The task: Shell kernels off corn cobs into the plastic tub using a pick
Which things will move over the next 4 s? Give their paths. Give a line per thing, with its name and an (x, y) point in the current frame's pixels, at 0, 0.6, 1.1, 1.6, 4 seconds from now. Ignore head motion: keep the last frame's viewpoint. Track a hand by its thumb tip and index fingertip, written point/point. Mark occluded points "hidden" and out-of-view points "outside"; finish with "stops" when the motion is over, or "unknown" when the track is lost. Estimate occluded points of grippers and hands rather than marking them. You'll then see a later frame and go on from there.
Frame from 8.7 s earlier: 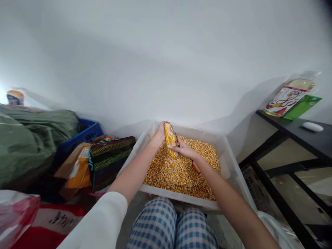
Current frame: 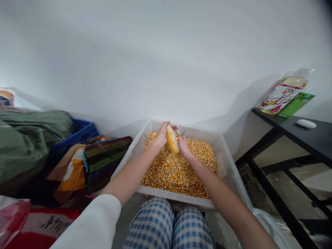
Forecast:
partly shelled yellow corn cob: (172, 139) (171, 139) (171, 139) (168, 137) (158, 123)
green-handled metal pick: (183, 136) (182, 135) (181, 135) (176, 136) (172, 137)
left hand: (170, 122)/(173, 125) (171, 121)/(174, 124) (171, 122)/(173, 124) (167, 120)/(170, 122) (160, 117)/(159, 118)
right hand: (178, 132)/(176, 138) (176, 133)/(175, 138) (174, 134)/(175, 139) (171, 138)/(173, 140) (171, 138)/(172, 141)

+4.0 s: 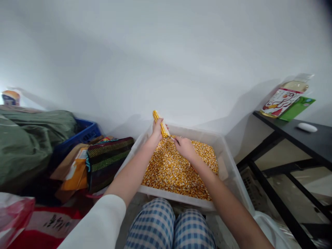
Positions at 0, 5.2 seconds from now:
partly shelled yellow corn cob: (161, 124) (171, 132)
green-handled metal pick: (174, 138) (183, 134)
left hand: (163, 118)/(162, 119) (172, 119)/(178, 129)
right hand: (173, 140)/(174, 142) (181, 133)/(179, 134)

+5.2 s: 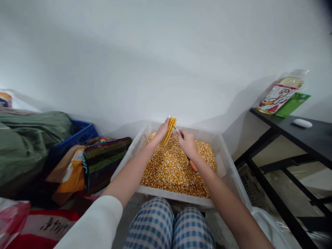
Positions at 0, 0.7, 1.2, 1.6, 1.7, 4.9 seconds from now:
partly shelled yellow corn cob: (169, 131) (169, 132) (169, 132) (170, 132) (170, 132) (175, 143)
green-handled metal pick: (180, 133) (181, 133) (181, 132) (182, 134) (182, 134) (189, 129)
left hand: (168, 118)/(175, 128) (170, 118)/(172, 129) (171, 119)/(172, 130) (173, 122)/(173, 131) (173, 123)/(173, 131) (179, 128)/(182, 142)
right hand: (178, 132)/(176, 133) (179, 132)/(179, 133) (179, 131)/(178, 134) (179, 132)/(177, 137) (179, 132)/(178, 137) (187, 127)/(183, 131)

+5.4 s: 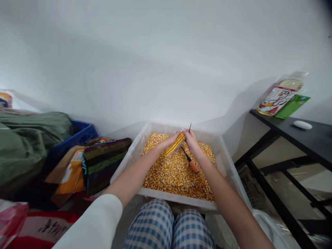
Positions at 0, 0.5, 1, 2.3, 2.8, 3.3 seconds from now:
partly shelled yellow corn cob: (175, 145) (175, 143) (174, 143) (168, 134) (168, 135) (169, 137)
green-handled metal pick: (189, 131) (187, 134) (186, 134) (180, 133) (180, 135) (179, 136)
left hand: (180, 130)/(183, 143) (178, 129)/(180, 143) (176, 128)/(182, 142) (166, 119)/(174, 129) unknown
right hand: (183, 130)/(185, 133) (184, 130)/(185, 132) (183, 131)/(187, 132) (179, 132)/(177, 137) (177, 134)/(175, 140) (177, 135)/(176, 141)

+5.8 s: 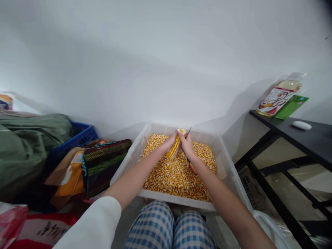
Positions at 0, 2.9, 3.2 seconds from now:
partly shelled yellow corn cob: (175, 145) hidden (167, 134)

